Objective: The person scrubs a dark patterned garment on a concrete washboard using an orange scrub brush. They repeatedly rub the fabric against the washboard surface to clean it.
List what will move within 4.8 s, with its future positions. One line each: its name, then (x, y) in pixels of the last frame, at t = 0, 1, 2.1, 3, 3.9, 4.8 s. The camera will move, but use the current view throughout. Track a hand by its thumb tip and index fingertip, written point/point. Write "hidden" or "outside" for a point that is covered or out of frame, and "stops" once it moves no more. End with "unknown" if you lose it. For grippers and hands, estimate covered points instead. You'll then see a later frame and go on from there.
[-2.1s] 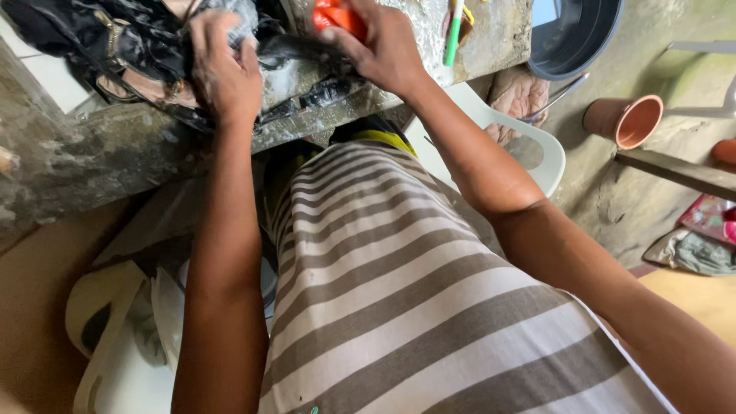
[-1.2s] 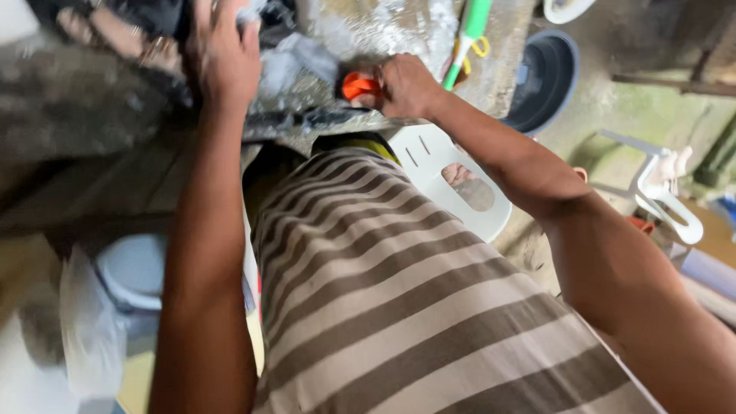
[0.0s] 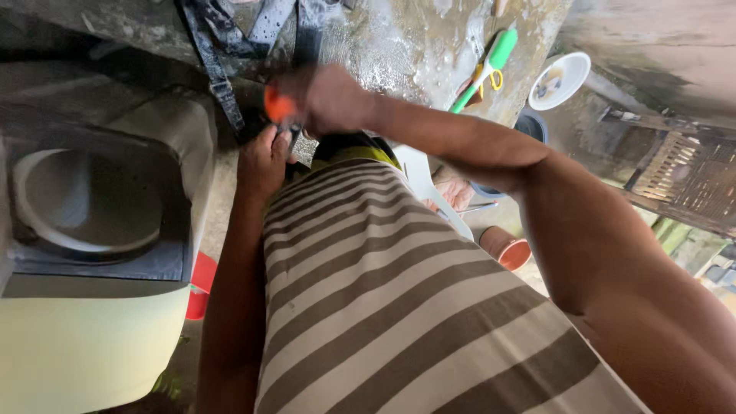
orange scrub brush: (279, 103) (302, 25) hidden hidden (328, 6) (290, 45)
dark patterned fabric bag with strap: (247, 25) (243, 36) (243, 28) (274, 7) (242, 6) (227, 13)
left hand: (286, 128)/(285, 136) (285, 140)/(283, 148) (288, 124)/(290, 133) (300, 63)/(289, 76) (280, 79)/(256, 74) (266, 81)/(244, 75)
right hand: (299, 84)/(292, 59) (298, 72)/(319, 65) unknown

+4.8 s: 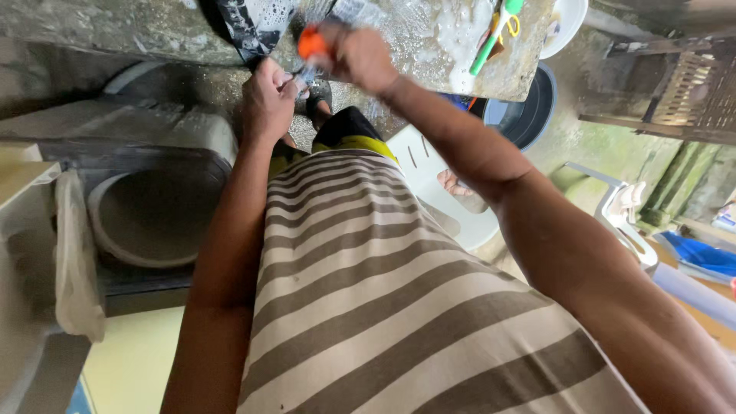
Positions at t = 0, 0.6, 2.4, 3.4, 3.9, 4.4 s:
orange scrub brush: (313, 44) (304, 71) hidden (334, 26) (342, 1) (407, 4)
dark patterned fabric bag with strap: (253, 23) (257, 13) outside (276, 16) (272, 11) (270, 8)
left hand: (298, 84)/(276, 83) (294, 80)/(276, 81) (315, 71)/(292, 70) (312, 80)/(287, 74) (310, 80)/(288, 73) (317, 85)/(297, 84)

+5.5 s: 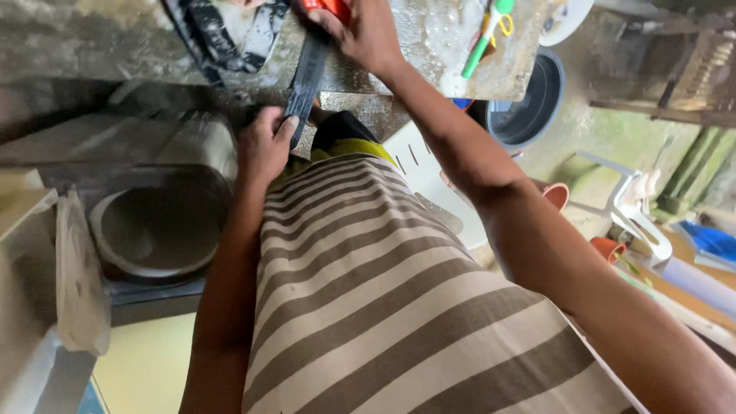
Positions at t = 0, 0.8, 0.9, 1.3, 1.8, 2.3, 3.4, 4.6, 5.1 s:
orange scrub brush: (328, 8) (308, 15) (306, 15) (297, 57) (372, 19) (287, 29) outside hidden outside
dark patterned fabric bag with strap: (236, 30) (243, 41) (237, 43) (235, 40) (232, 39) (227, 40) (228, 19) outside outside
left hand: (291, 126)/(280, 123) (302, 122)/(295, 111) (302, 119)/(297, 108) (305, 123)/(302, 114) (303, 103)/(306, 116) (294, 142)/(298, 150) (279, 165)/(256, 149) (316, 56)/(316, 64) (290, 64)/(282, 45)
right hand: (307, 40)/(315, 23) (315, 47)/(308, 31) (313, 53)/(304, 36) (305, 70)/(311, 49) (361, 7)/(361, 17) (294, 75)/(296, 53) (296, 58)/(292, 18) outside (311, 2)/outside

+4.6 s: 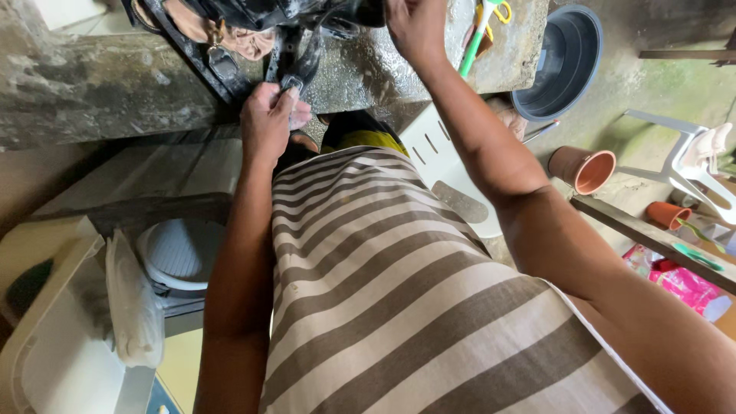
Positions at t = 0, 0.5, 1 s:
orange scrub brush: hidden (277, 28) (258, 57)
dark patterned fabric bag with strap: (247, 29) (223, 46) (215, 77)
left hand: (293, 90)/(295, 96) (268, 102)/(258, 85) (259, 113)/(234, 109)
right hand: outside (277, 42)/(289, 25) (293, 81)/(285, 66)

